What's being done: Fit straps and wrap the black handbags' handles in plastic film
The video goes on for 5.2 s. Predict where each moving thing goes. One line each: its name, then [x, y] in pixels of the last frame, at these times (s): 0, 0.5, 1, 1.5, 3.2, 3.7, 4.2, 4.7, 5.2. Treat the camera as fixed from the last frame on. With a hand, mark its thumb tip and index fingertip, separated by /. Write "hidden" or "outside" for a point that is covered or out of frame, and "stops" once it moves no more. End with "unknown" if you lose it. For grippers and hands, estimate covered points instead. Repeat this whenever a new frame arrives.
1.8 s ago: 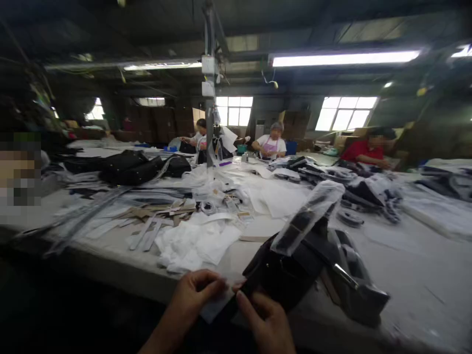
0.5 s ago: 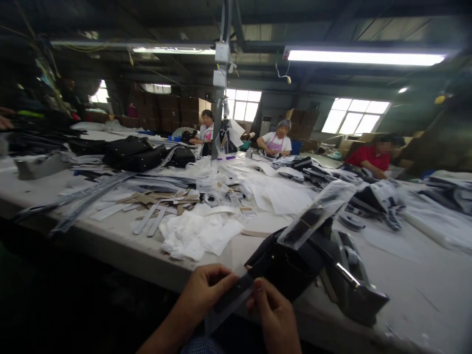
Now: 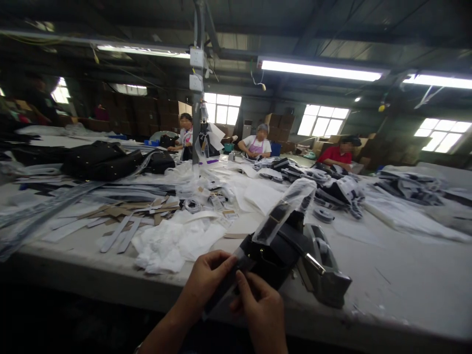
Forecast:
black handbag with wrapped handle: [274, 251] [271, 246] [273, 248] [273, 251] hidden hidden [268, 266] [268, 256] [262, 254]
translucent plastic sleeve: [225, 283] [225, 279] [233, 270] [222, 296] hidden hidden [240, 278] [239, 281] [236, 283]
piece of clear tape: hidden hidden hidden hidden hidden [347, 283] [327, 309] [246, 283] hidden
left hand: [238, 256]/[239, 264] [227, 269]/[226, 272] [223, 292]/[234, 279] [193, 333]/[200, 319] unknown
right hand: [237, 272]/[232, 280] [236, 263]/[232, 282] [243, 265]/[232, 285] [241, 265]/[237, 289] [346, 257]/[337, 265] [359, 282]/[350, 281] [326, 309]/[321, 310] [245, 280]/[244, 289] [242, 271]/[245, 293]

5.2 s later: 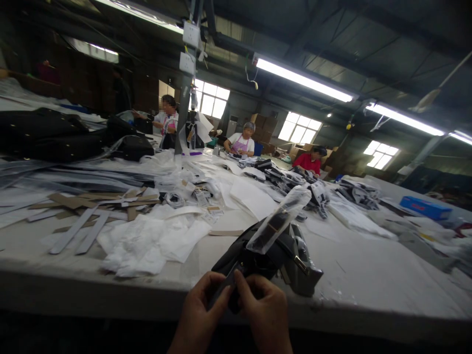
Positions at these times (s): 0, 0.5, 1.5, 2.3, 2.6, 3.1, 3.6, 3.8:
black handbag with wrapped handle: [254, 254] [257, 255] [263, 257] [264, 257] [263, 256] [270, 270] [265, 239] [259, 249]
translucent plastic sleeve: [227, 283] [231, 283] [233, 289] [235, 300] [234, 296] [244, 292] hidden hidden
left hand: [231, 286]/[229, 286] [230, 282]/[229, 289] [232, 287]/[224, 307] [228, 303]/[229, 308] [232, 293]/[229, 311] [242, 304]/[240, 311] [209, 238]/[203, 213] [226, 267]/[224, 253]
right hand: [235, 271]/[236, 293] [236, 278]/[235, 298] [237, 290]/[230, 290] [237, 290]/[234, 306] [233, 296]/[215, 306] [321, 167]/[304, 177] [313, 118]/[303, 150] [282, 161]/[283, 165]

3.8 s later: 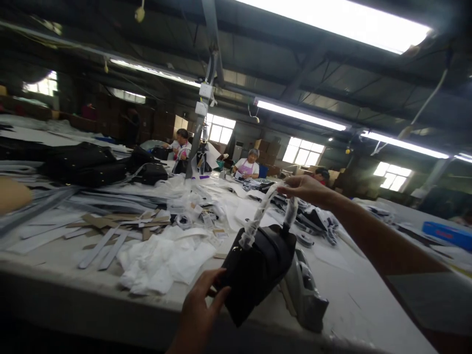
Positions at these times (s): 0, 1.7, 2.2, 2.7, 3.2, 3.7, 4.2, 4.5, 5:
black handbag with wrapped handle: [258, 267] hidden [267, 268] [267, 272] stops
translucent plastic sleeve: hidden [197, 243] [214, 243] [215, 312] [191, 353] outside outside outside [216, 346]
left hand: [229, 284]/[228, 272] [202, 234]/[200, 233] [220, 233]/[214, 241] [236, 277]/[232, 282] [195, 335]/[192, 338] [190, 338]/outside [188, 344]/outside [189, 347]/[199, 349] [220, 313]/[224, 329]

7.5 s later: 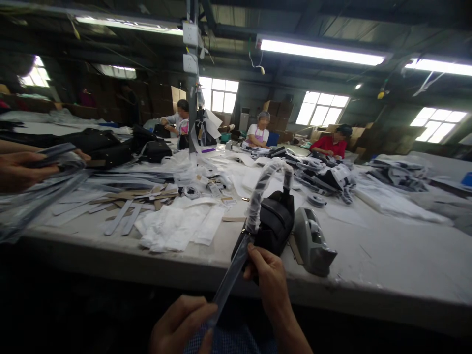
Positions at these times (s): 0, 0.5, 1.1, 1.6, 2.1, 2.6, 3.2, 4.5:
black handbag with wrapped handle: [270, 226] [270, 235] [271, 234] [269, 233] [267, 235] [268, 227] [265, 228] [262, 232]
translucent plastic sleeve: [230, 279] [238, 263] [242, 260] [242, 259] [240, 261] [241, 258] [241, 259] [241, 269]
piece of clear tape: hidden hidden hidden [332, 260] [323, 269] [246, 250] hidden hidden
left hand: [207, 312]/[218, 299] [249, 255]/[247, 255] [251, 256]/[245, 254] [251, 256]/[247, 255] [250, 256]/[246, 254] [249, 259]/[247, 259] [243, 255]/[246, 271] [243, 261]/[244, 284]
right hand: [247, 243]/[245, 265] [297, 242]/[290, 252] [334, 232]/[324, 236] [335, 260]/[332, 262] [323, 271]/[322, 271] [245, 248]/[248, 267] [250, 259]/[249, 266] [247, 244]/[237, 257]

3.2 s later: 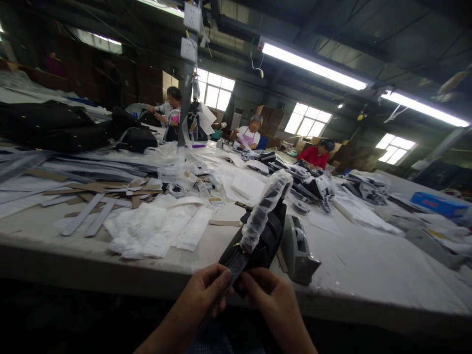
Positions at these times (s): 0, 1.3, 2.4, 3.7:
black handbag with wrapped handle: [258, 239] [256, 244] [274, 239] [279, 210]
translucent plastic sleeve: [230, 272] [231, 286] [255, 253] hidden
left hand: [234, 269]/[235, 286] [233, 276]/[232, 301] [270, 211]/[264, 220] [224, 155]/[223, 156]
right hand: [241, 273]/[238, 279] [240, 258]/[227, 272] [291, 230]/[295, 214] [296, 169]/[286, 172]

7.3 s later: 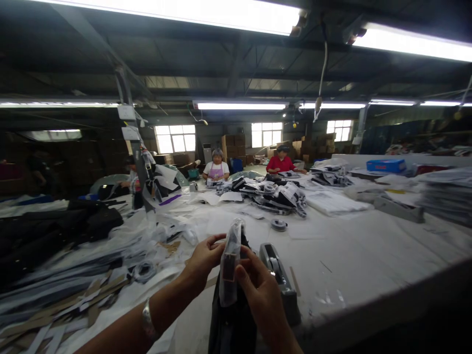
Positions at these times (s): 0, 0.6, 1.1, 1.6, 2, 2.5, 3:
black handbag with wrapped handle: [233, 313] [249, 277] [248, 276] [251, 281] [235, 293] [226, 295] [219, 305]
coiled strap in plastic film: [230, 246] [242, 239] [240, 239] [235, 241] [219, 228] [223, 247] [215, 247]
left hand: [234, 240]/[229, 237] [239, 229]/[241, 237] [239, 235]/[237, 227] [235, 240]/[231, 227] [217, 230]/[213, 216] [219, 251]/[215, 232] [211, 248]/[208, 232]
right hand: [237, 266]/[239, 247] [236, 266]/[239, 241] [233, 276]/[241, 255] [231, 276]/[235, 255] [264, 282]/[259, 277] [255, 293]/[258, 295] [255, 292]/[257, 293]

